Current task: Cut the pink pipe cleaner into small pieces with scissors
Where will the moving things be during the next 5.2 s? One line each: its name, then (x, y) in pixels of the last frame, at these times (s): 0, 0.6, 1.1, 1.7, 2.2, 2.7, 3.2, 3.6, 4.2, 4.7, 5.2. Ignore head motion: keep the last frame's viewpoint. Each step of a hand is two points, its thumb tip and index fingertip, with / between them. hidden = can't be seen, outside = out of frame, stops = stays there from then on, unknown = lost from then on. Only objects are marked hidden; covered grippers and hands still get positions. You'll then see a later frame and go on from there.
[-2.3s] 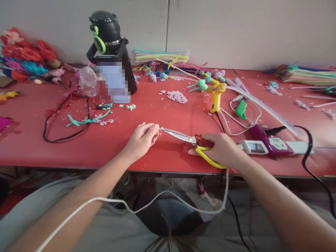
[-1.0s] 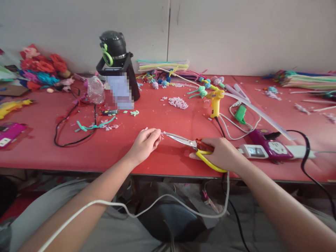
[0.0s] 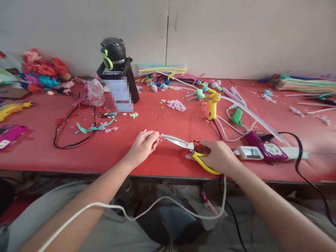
yellow-handled scissors: (192, 147) (192, 146) (191, 145) (190, 144) (189, 144) (192, 141) (193, 136) (192, 138) (195, 137) (198, 132) (198, 132)
short pink pipe cleaner piece: (160, 135) (160, 135) (143, 132) hidden hidden hidden hidden hidden hidden hidden hidden
short pink pipe cleaner piece: (161, 102) (161, 102) (161, 102) (160, 100) (159, 99) (153, 105) (180, 146) (181, 149) (182, 149) (183, 145) (183, 144)
left hand: (159, 132)/(154, 144) (159, 132)/(155, 144) (142, 132)/(134, 142) (159, 107)/(161, 105) (160, 103)/(160, 101) (153, 105)/(152, 105) (181, 148)/(174, 145) (181, 149)/(174, 145) (182, 149)/(176, 146) (171, 134)/(169, 124) (178, 148)/(177, 139)
right hand: (187, 155)/(207, 155) (186, 154)/(206, 155) (186, 153)/(205, 155) (185, 150)/(200, 153) (186, 150)/(203, 153) (188, 150)/(204, 152) (180, 146)/(185, 154) (179, 148)/(184, 159) (180, 148)/(186, 159) (184, 142)/(189, 155) (184, 141)/(190, 155)

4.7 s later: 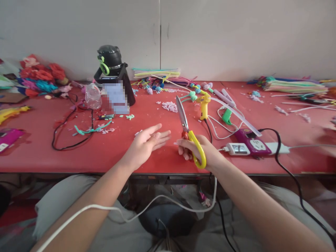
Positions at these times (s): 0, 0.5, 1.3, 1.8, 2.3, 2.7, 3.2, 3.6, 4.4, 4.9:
yellow-handled scissors: (188, 131) (188, 131) (186, 133) (185, 135) (186, 137) (186, 142) (184, 144) stops
short pink pipe cleaner piece: (175, 143) (175, 142) (173, 145) (172, 145) (160, 136) (154, 135) stops
left hand: (163, 133)/(163, 125) (170, 146)/(169, 138) (172, 144)/(171, 149) (173, 143)/(169, 152) (159, 133)/(155, 142) (153, 132)/(150, 142) stops
right hand: (176, 141)/(181, 153) (175, 139)/(181, 152) (173, 143)/(180, 154) (171, 144)/(179, 155) (176, 144)/(187, 151) (181, 151)/(198, 151) (179, 152)/(197, 151) stops

